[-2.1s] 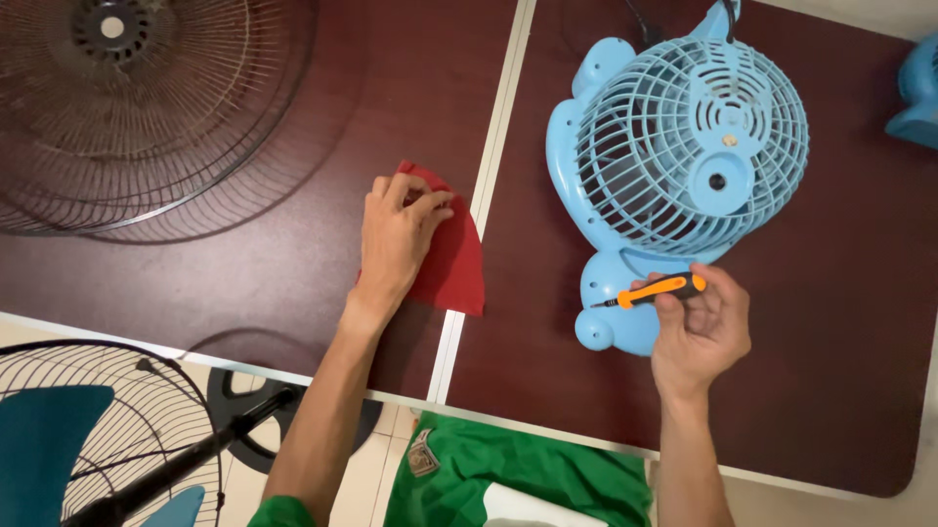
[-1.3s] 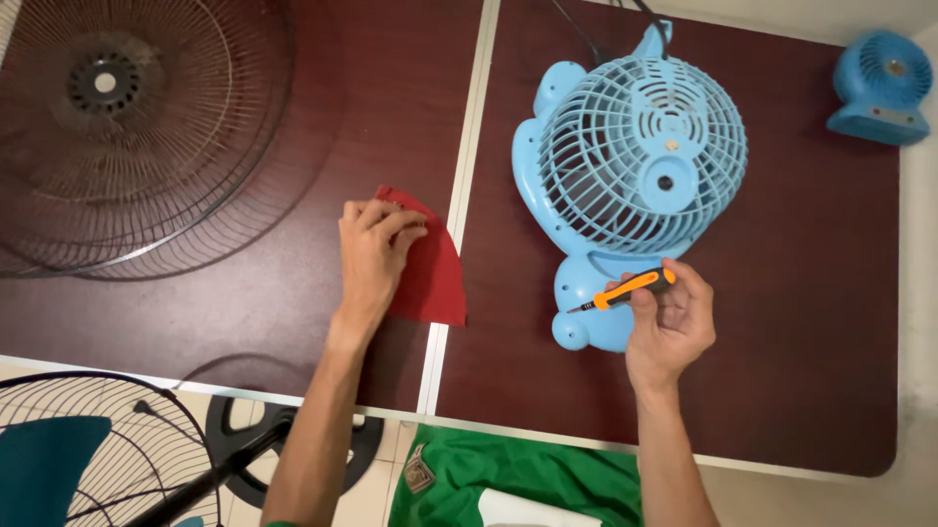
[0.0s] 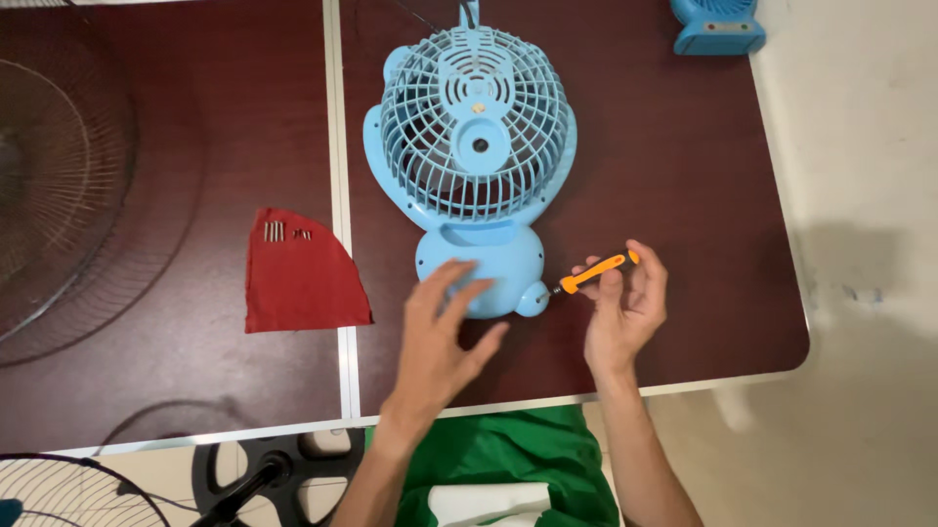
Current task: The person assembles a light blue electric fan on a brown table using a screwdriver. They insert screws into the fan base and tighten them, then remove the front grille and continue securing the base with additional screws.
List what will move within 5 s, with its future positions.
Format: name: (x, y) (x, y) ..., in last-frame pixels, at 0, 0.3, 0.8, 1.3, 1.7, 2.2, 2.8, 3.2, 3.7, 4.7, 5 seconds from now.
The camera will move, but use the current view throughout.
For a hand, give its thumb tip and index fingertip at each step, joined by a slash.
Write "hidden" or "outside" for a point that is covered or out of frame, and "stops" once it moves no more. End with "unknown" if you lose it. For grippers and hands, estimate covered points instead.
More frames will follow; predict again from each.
orange and black screwdriver: (594, 272) (579, 277) (561, 291) (547, 291) (569, 289) (560, 284) stops
left hand: (501, 329)/(488, 282) (538, 312)/(535, 287) (541, 310)/(539, 292) (528, 306)/(538, 290) (516, 293)/(533, 274) (544, 297)/(558, 269) (549, 299)/(565, 272) (550, 303)/(559, 269) (549, 303)/(559, 277) (553, 300)/(556, 261) (547, 295)/(558, 261)
right hand: (610, 268)/(629, 242) (582, 277)/(606, 251) (546, 294)/(576, 267) (555, 292)/(549, 281) (572, 286)/(581, 266) (558, 288)/(566, 263) (562, 287)/(563, 269) (563, 284)/(569, 261) (568, 286)/(555, 269) (557, 293)/(561, 268) (566, 288)/(563, 259)

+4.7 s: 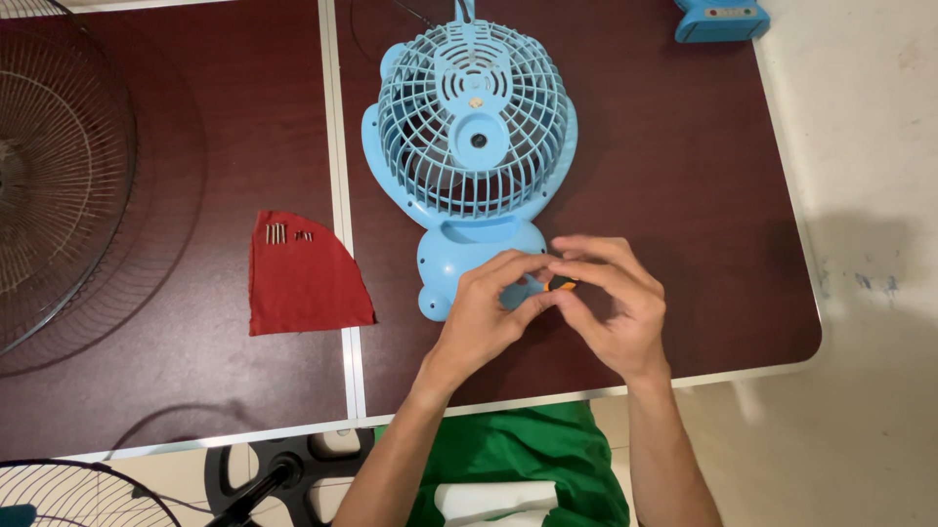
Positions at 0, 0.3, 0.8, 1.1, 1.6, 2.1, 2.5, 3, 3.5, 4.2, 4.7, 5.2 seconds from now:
orange and black screwdriver: (560, 284) (563, 283) (560, 279) (554, 281) (558, 281) (502, 295) (473, 289) (462, 286) (459, 288) (455, 291) stops
left hand: (555, 299)/(557, 259) (548, 294)/(559, 259) (545, 292)/(556, 260) (523, 303)/(517, 266) (526, 308)/(502, 240) (458, 307)/(460, 234) (440, 307)/(454, 235) (454, 297)/(458, 264) (460, 302)/(457, 267) (456, 307)/(457, 266) (441, 294)/(453, 271) (453, 311)/(449, 268)
right hand: (559, 292)/(562, 267) (568, 286)/(564, 257) (567, 280)/(561, 253) (551, 286)/(556, 256) (557, 286)/(563, 261) (504, 298)/(511, 277) (480, 294)/(482, 270) (473, 285)/(460, 268) (459, 296)/(461, 273) (468, 293)/(450, 269) (464, 298)/(447, 282) (469, 289)/(457, 272)

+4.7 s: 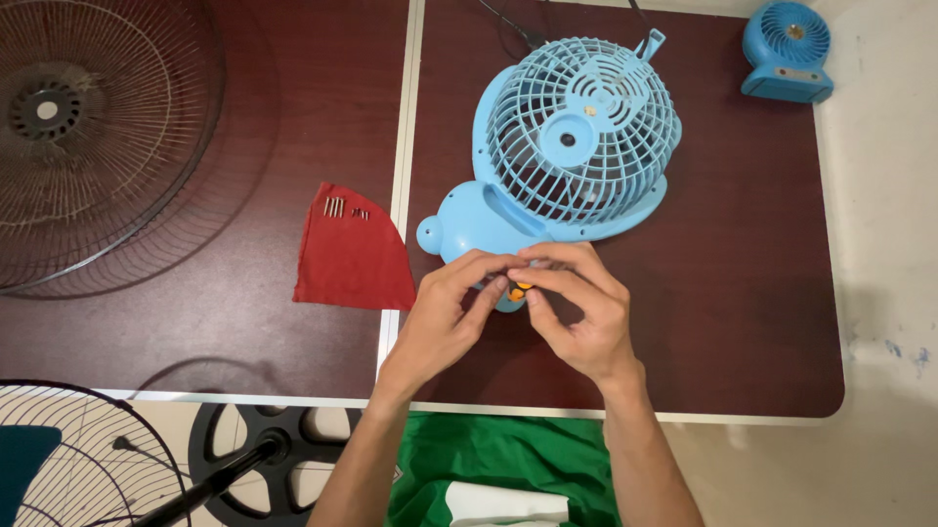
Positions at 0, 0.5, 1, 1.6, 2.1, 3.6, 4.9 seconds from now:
left hand: (505, 281)/(522, 261) (520, 298)/(525, 256) (524, 294)/(528, 249) (512, 284)/(527, 239) (527, 291)/(529, 241) (527, 298)/(530, 259) (524, 293)/(520, 260)
right hand: (529, 288)/(519, 269) (534, 281)/(529, 262) (536, 277)/(532, 260) (536, 286)/(524, 267) (517, 287)/(527, 264) (522, 284)/(528, 267) (528, 285)/(535, 259)

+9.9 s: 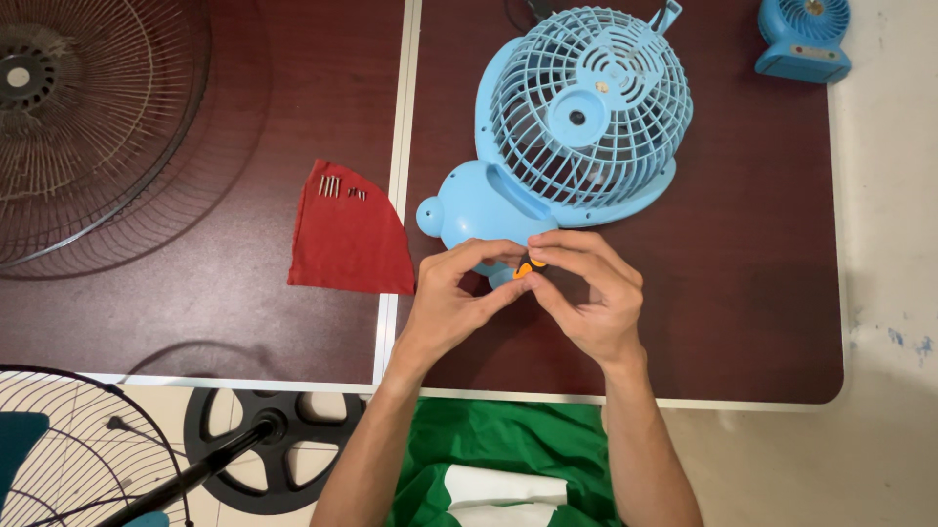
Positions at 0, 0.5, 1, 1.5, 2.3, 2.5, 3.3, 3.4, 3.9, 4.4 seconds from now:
left hand: (526, 282)/(522, 246) (528, 282)/(524, 246) (528, 282)/(524, 246) (528, 283)/(524, 247) (528, 282)/(524, 246) (528, 282)/(524, 246) (529, 282)/(523, 244) (529, 282)/(522, 244) (508, 292)/(496, 271) (508, 311)/(499, 294)

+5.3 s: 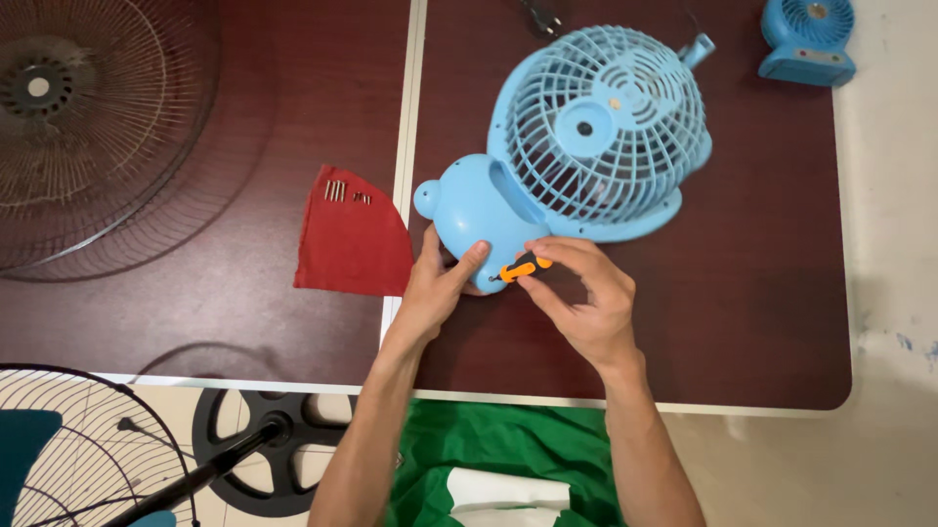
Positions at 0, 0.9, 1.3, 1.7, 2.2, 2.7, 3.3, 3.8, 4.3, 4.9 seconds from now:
light blue bear-shaped electric fan: (576, 155) (609, 177) stops
orange and black screwdriver: (522, 268) (503, 256) (502, 259) (503, 259) (520, 257) (541, 258) (561, 257) (531, 244) (524, 239) (551, 246)
small metal screw: hidden hidden hidden hidden (494, 271) (501, 277) (492, 278) (360, 226) (347, 202) (341, 197)
left hand: (482, 239)/(463, 215) (472, 290)/(488, 280) (460, 294)/(485, 279) (461, 292)/(484, 278) (491, 296)/(494, 274) (501, 283)/(492, 271) (482, 281)/(482, 264) (362, 232)/(354, 219) (348, 211)/(343, 197) (355, 215)/(354, 203)
right hand: (522, 276)/(541, 244) (505, 264)/(516, 232) (504, 267)/(515, 232) (506, 264)/(518, 232) (522, 264)/(541, 230) (544, 263)/(571, 229) (577, 254)/(608, 228) (548, 239)/(577, 211) (538, 237)/(568, 210) (560, 245)/(596, 220)

